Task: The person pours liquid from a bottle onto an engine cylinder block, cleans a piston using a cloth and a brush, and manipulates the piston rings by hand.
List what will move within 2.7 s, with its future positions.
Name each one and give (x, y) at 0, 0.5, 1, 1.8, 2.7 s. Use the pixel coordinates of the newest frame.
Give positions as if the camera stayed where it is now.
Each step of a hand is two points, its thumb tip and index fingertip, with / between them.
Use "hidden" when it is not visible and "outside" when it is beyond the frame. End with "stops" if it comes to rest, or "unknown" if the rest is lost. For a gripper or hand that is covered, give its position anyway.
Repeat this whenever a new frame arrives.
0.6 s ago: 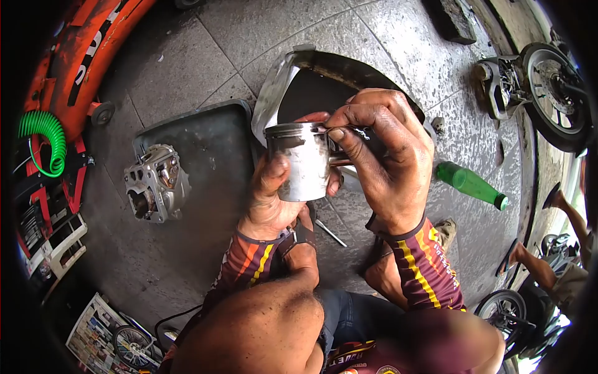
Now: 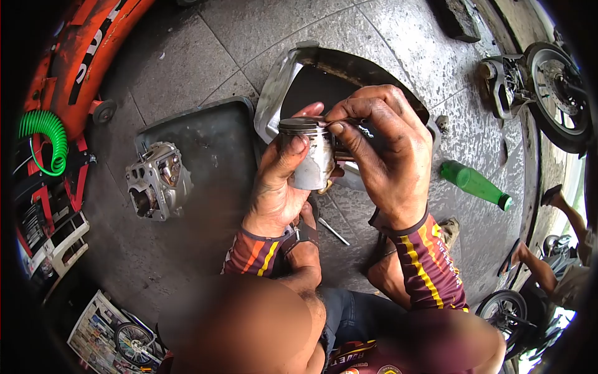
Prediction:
left hand: (293, 134)/(316, 110) (290, 128)/(303, 116) (275, 137)/(306, 121) (261, 129)/(309, 120) (298, 134)/(320, 124)
right hand: (336, 130)/(340, 115) (336, 128)/(340, 115) (333, 132)/(338, 120) (353, 141)/(351, 129) (346, 136)/(354, 127)

